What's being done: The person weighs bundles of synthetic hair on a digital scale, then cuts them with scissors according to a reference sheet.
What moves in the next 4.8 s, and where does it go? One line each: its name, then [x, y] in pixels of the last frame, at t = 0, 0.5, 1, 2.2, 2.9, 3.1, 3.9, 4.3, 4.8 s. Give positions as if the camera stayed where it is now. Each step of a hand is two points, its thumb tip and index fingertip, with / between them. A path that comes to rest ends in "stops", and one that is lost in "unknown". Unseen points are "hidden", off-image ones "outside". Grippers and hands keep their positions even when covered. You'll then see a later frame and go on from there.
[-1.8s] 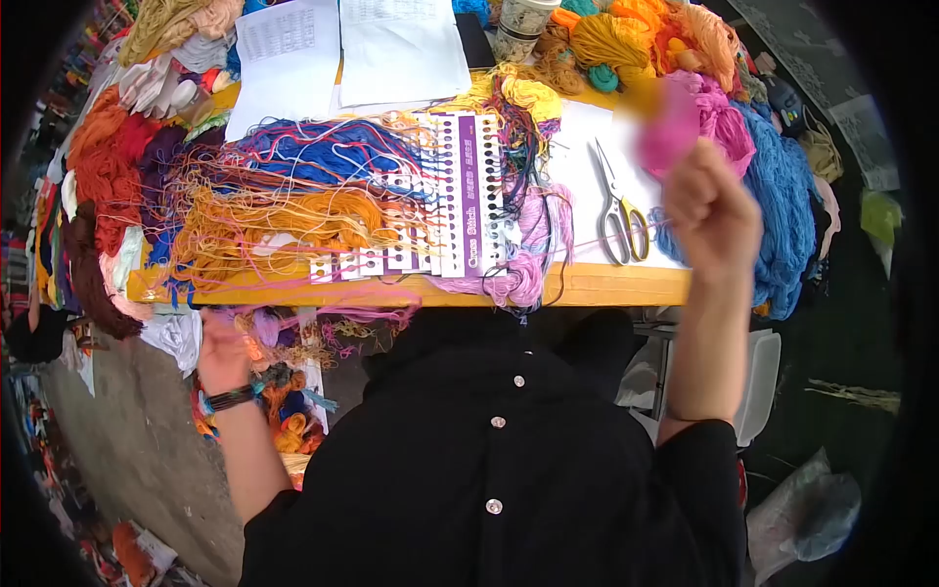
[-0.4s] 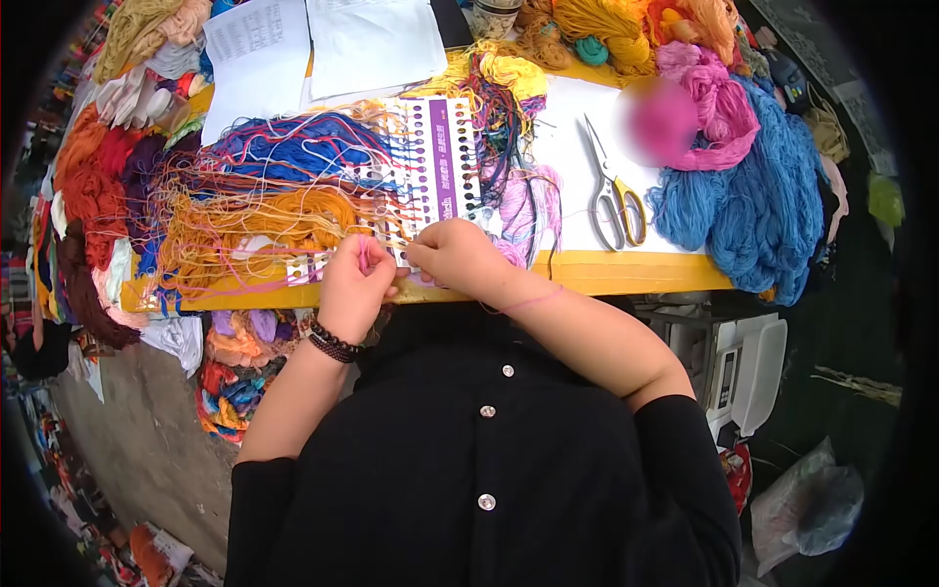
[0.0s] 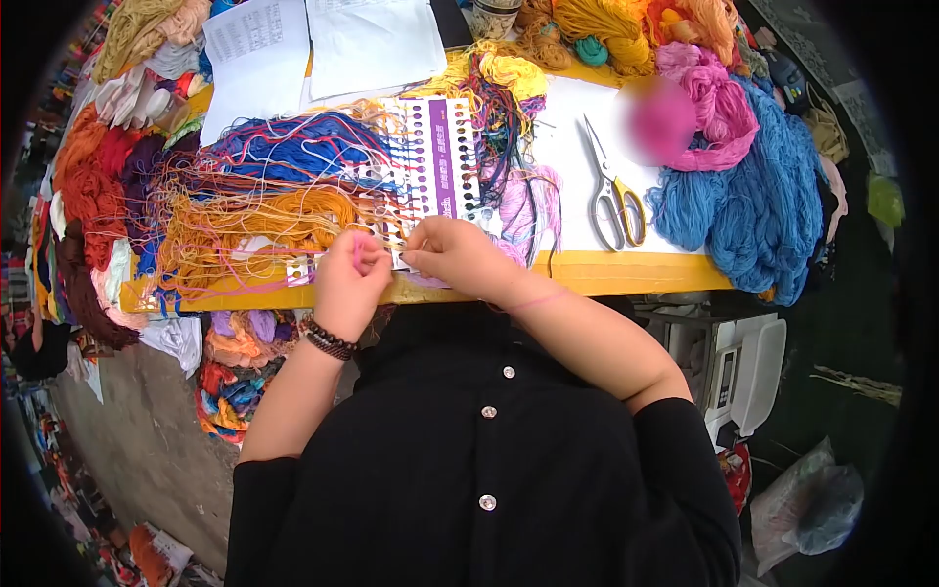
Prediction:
thin pink thread strands: [362, 254] [361, 249] [305, 262] [352, 263] [388, 256] [389, 255] [361, 264] [332, 260] [358, 288]
left hand: [386, 259]/[376, 249] [381, 252]/[377, 223] [194, 270]/[203, 239] [305, 276]/[326, 268] [416, 265]/[410, 246] [416, 262]/[409, 244] [323, 236]/[333, 214] [239, 275]/[252, 236] [390, 303]/[393, 247]
right hand: [410, 257]/[417, 257] [422, 246]/[422, 238] [399, 264]/[403, 255] [429, 281]/[419, 274] [439, 259]/[442, 271] [437, 262]/[442, 268] [435, 266]/[436, 247] [417, 265]/[421, 252] [379, 307]/[380, 305]

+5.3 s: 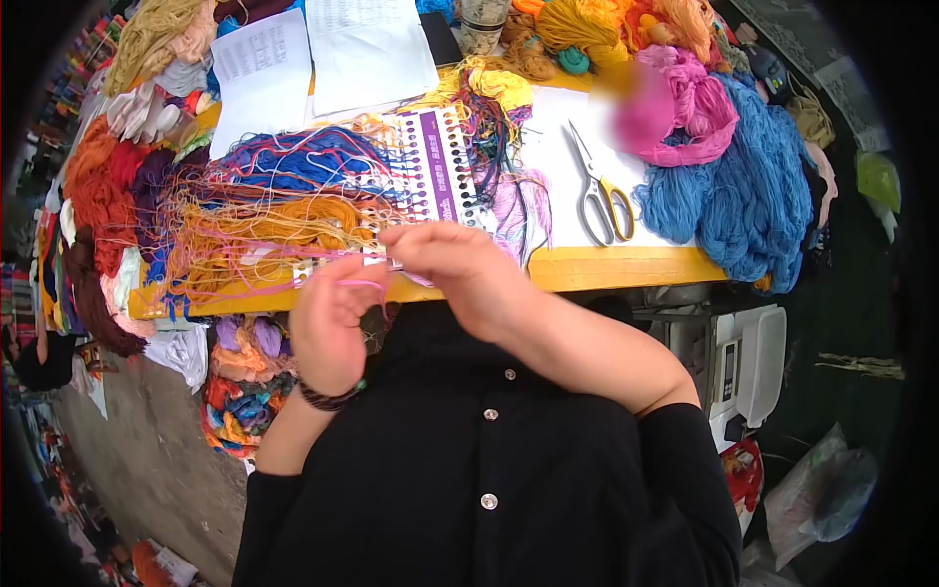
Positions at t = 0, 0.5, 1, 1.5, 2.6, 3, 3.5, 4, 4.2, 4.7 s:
white and purple thread organizer card: [437, 188] [437, 188] [440, 181] [436, 180] [440, 178] [433, 131] stops
thin pink thread strands: [364, 286] [278, 286] [401, 273] [416, 256] [274, 279] hidden hidden hidden hidden hidden
left hand: [322, 278]/[354, 257] [194, 314]/[192, 296] [399, 252]/[412, 255] [429, 261]/[422, 247] [126, 324]/[132, 302] [145, 212]/[171, 182] [629, 87]/[629, 100] [645, 108]/[636, 103] [636, 107]/[627, 106] [632, 116]/[620, 111]
right hand: [411, 244]/[401, 252] [662, 174]/[656, 167] [446, 254]/[453, 268] [444, 257]/[452, 266] [441, 269]/[445, 252] [564, 279]/[561, 276] [734, 197]/[729, 197] [759, 85]/[755, 83] [733, 68]/[728, 65] [714, 70]/[716, 76]

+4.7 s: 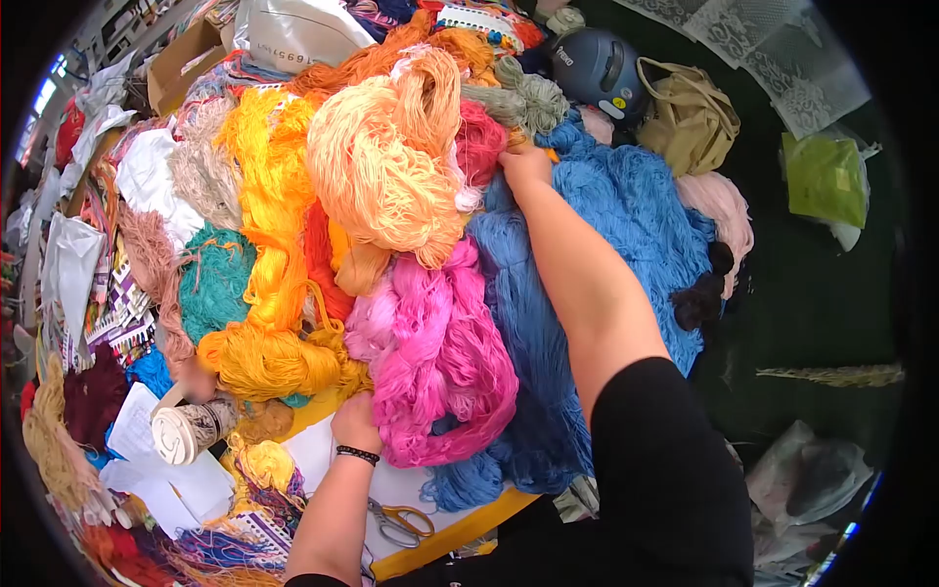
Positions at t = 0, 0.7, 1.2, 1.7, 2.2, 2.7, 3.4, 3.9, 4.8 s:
bright pink thread skein: hidden [530, 190] [533, 194] outside outside outside outside outside outside
left hand: [386, 406]/[373, 401] [383, 407]/[373, 397] [381, 404]/[373, 394] [390, 411]/[380, 393] outside outside outside outside outside
right hand: [502, 157]/[510, 158] [596, 241]/[601, 224] [583, 221]/[583, 210] outside outside outside outside outside outside

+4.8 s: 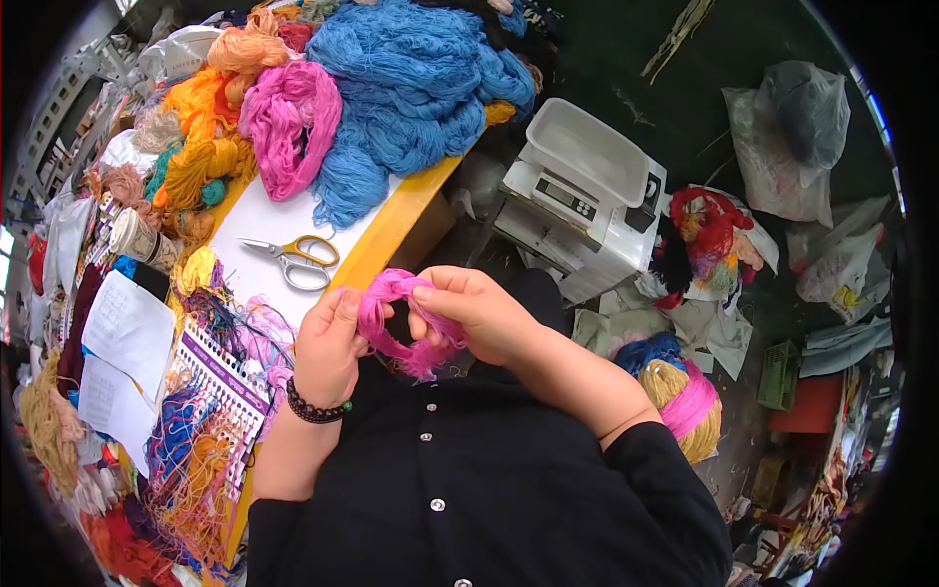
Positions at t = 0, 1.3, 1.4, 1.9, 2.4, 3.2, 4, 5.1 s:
bright pink thread skein: [399, 301] [408, 314] [409, 302] [440, 200] [328, 157] [265, 138] [544, 235] [449, 306]
left hand: [350, 291]/[377, 305] [380, 231]/[418, 230] [408, 219]/[447, 219] unknown
right hand: [416, 290]/[414, 310] [465, 406]/[448, 381] [478, 356]/[466, 330] [522, 289]/[509, 273] unknown

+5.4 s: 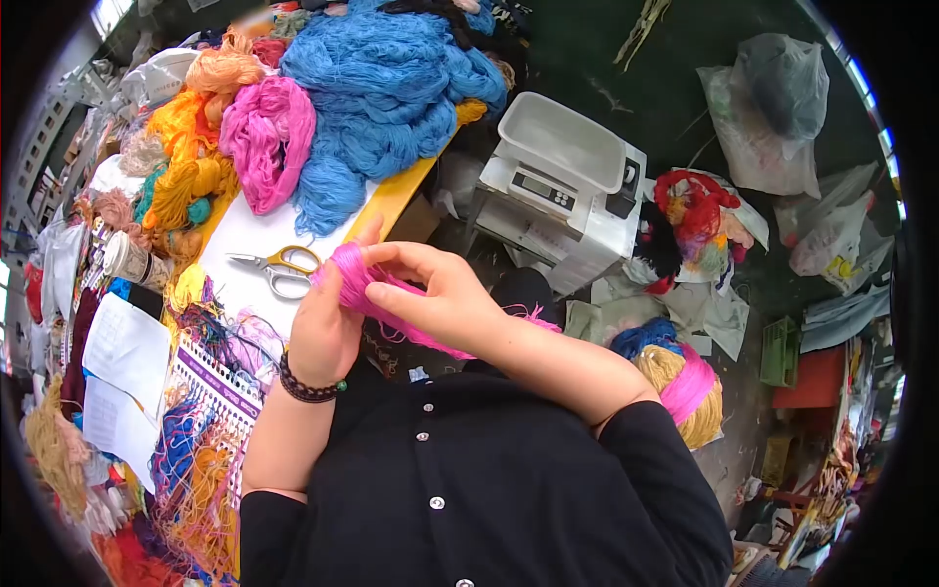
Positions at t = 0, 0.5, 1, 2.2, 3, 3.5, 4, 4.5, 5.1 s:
bright pink thread skein: [374, 293] [369, 293] [370, 291] [312, 317] [246, 333] [389, 307] [392, 316] [394, 322] [406, 286]
bright pink thread bundle: hidden hidden hidden [693, 290] [720, 363] [755, 294] [695, 176] [617, 83] [562, 153]
left hand: [325, 255]/[374, 228] [327, 269]/[369, 261] [347, 274]/[370, 262] [157, 274]/[160, 263] [128, 241]/[132, 244] [269, 195]/[299, 152] unknown
right hand: [378, 292]/[368, 262] [378, 292]/[365, 286] [381, 283]/[371, 277] [789, 273]/[788, 273] [800, 312]/[794, 320] [855, 267]/[848, 262] unknown

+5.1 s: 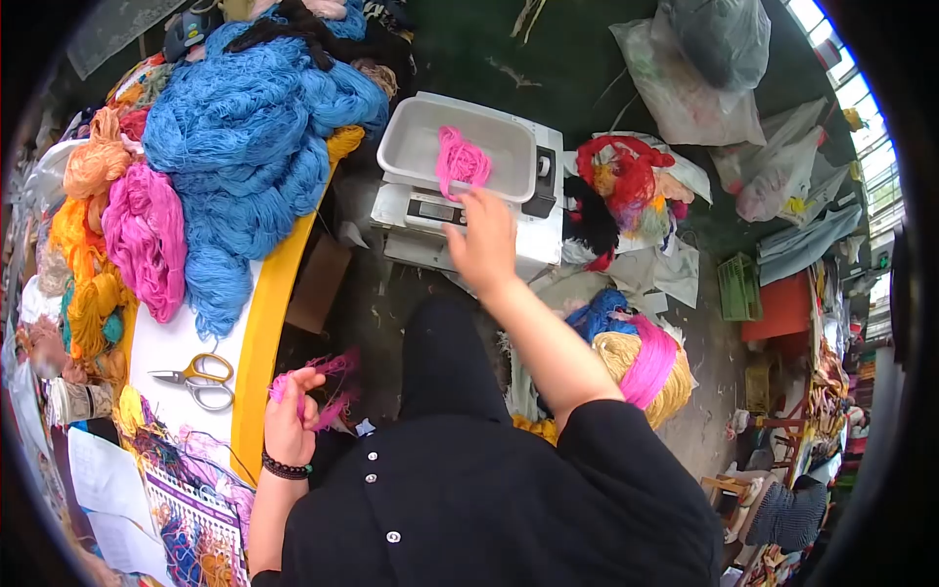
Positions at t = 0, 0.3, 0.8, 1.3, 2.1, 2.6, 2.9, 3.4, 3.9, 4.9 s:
bright pink thread skein: [311, 389] [307, 383] [310, 402] [315, 408] [329, 409] [382, 397] [366, 388] [436, 376] [436, 393] [250, 336]
thin bright pink thread bundle: hidden hidden hidden hidden [567, 340] [644, 316] [606, 338] [483, 365] [479, 392] [604, 362]
left hand: [290, 377]/[309, 374] [326, 382]/[333, 353] [329, 405]/[332, 366] [330, 412]/[337, 371] [148, 390]/[150, 378] [123, 341]/[130, 332] [137, 341]/[141, 331] [422, 376]/[431, 379] [434, 385]/[429, 401] [185, 301]/[201, 306]
right hand: [450, 226]/[459, 204] [338, 378]/[337, 380] [332, 394]/[335, 404] [327, 408]/[327, 415] [679, 293]/[670, 306] [765, 288]/[760, 292] [716, 292]/[709, 300] [485, 370]/[488, 357] [471, 406]/[482, 418] [702, 319]/[696, 327]

